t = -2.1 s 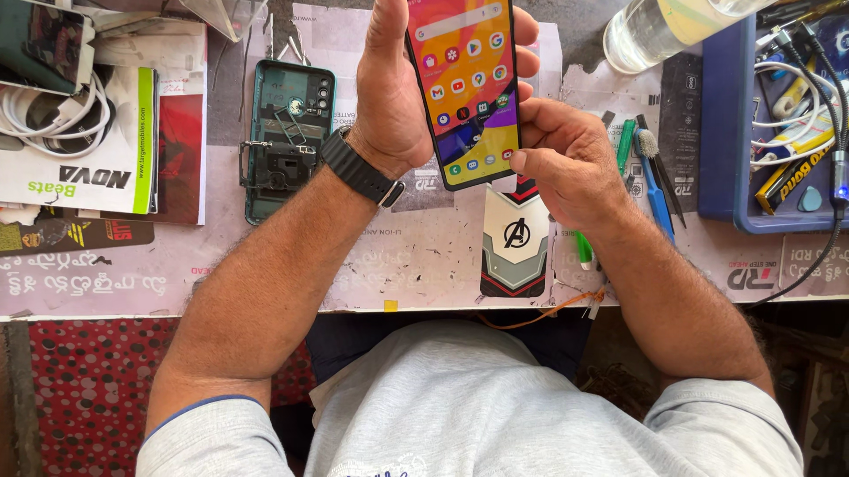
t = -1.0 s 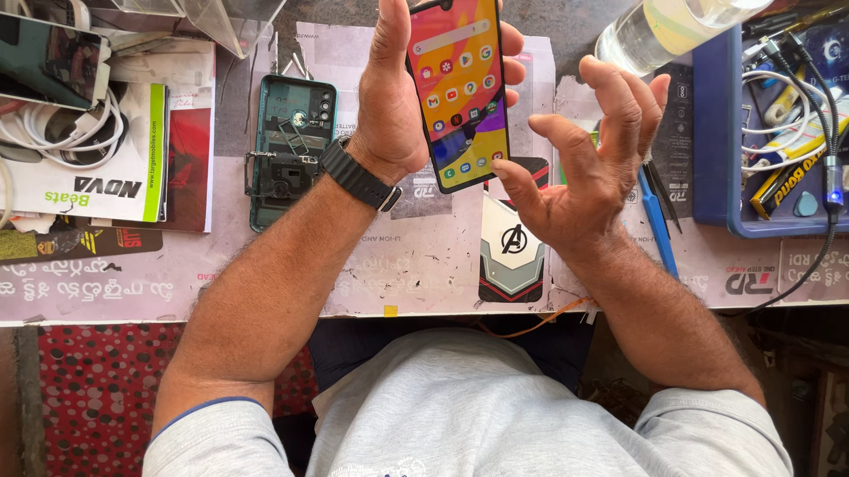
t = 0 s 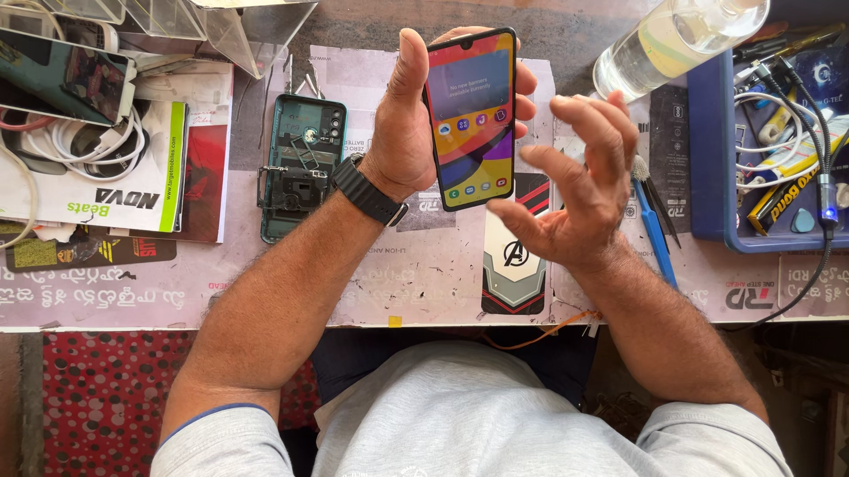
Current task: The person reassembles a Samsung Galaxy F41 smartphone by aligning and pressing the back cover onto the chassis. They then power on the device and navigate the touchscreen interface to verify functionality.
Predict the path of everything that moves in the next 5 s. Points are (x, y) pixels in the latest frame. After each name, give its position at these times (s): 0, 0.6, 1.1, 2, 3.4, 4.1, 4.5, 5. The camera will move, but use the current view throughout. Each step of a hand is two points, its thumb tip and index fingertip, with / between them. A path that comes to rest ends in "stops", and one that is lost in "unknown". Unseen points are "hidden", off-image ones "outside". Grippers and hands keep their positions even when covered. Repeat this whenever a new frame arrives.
left hand: (392, 49)/(508, 59) (408, 59)/(505, 62) (409, 63)/(504, 58) (402, 55)/(500, 56) (400, 32)/(517, 46) (401, 44)/(506, 64) (405, 46)/(500, 66) (411, 54)/(502, 70)
right hand: (483, 205)/(524, 152) (483, 204)/(527, 152) (459, 232)/(459, 178) (494, 176)/(539, 149) (521, 200)/(499, 153) (521, 191)/(491, 148) (515, 196)/(486, 146) (511, 198)/(487, 148)

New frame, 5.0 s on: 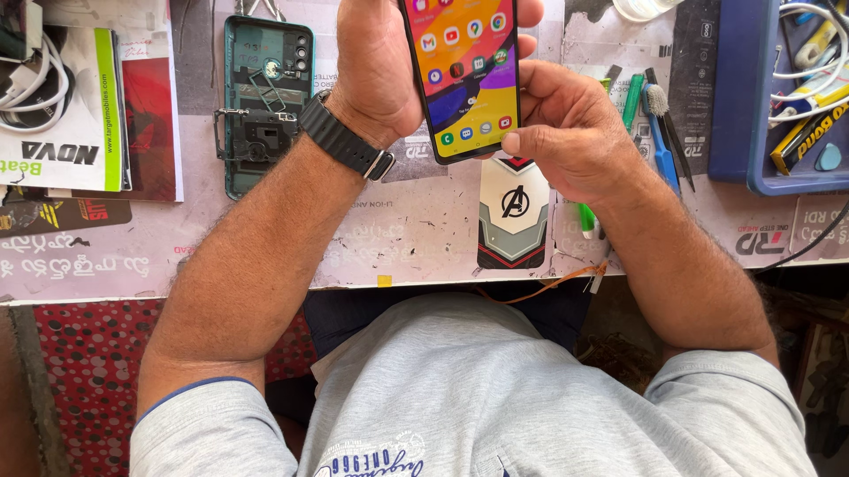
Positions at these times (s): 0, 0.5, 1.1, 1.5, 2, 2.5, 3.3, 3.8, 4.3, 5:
black Samsung smartphone: (464, 53) (473, 53) (473, 46) (467, 45) (493, 94) (490, 98) (489, 101) (484, 59) (484, 43) (515, 15)
left hand: outside outside outside (479, 11)/outside (507, 84)/(537, 39) (508, 91)/(546, 33) (506, 94)/(542, 34) (516, 52)/outside (512, 34)/outside outside
right hand: (509, 143)/(480, 82) (510, 144)/(484, 83) (514, 148)/(484, 79) (519, 145)/(492, 95) (555, 95)/(541, 95) (540, 107)/(530, 103) (538, 108)/(533, 98) (555, 108)/(532, 87) (531, 126)/(512, 94) (557, 71)/(554, 56)

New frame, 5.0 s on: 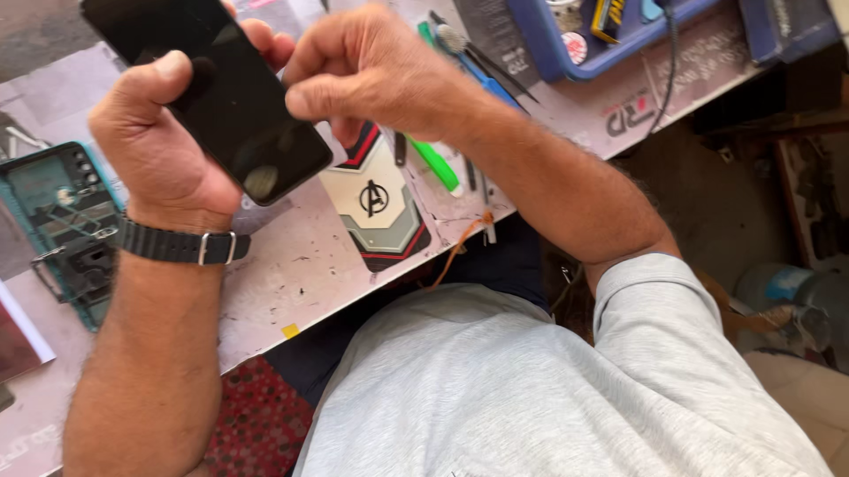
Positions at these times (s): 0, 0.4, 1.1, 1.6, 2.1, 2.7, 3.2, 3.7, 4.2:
black Samsung smartphone: (212, 86) (222, 104) (202, 88) (193, 73) (181, 60) (182, 57) (175, 52) (171, 49) (180, 47)
black multi-head charging cable with blue LED: (671, 53) (671, 53) (671, 53) outside outside outside outside outside outside
left hand: (172, 75)/(219, 40) (145, 56)/(191, 45) (166, 54)/(212, 15) (158, 36)/outside (152, 26)/outside (150, 18)/outside (149, 17)/outside (146, 14)/outside (157, 13)/outside
right hand: (296, 104)/(293, 92) (575, 77)/(579, 66) outside outside outside outside outside outside outside

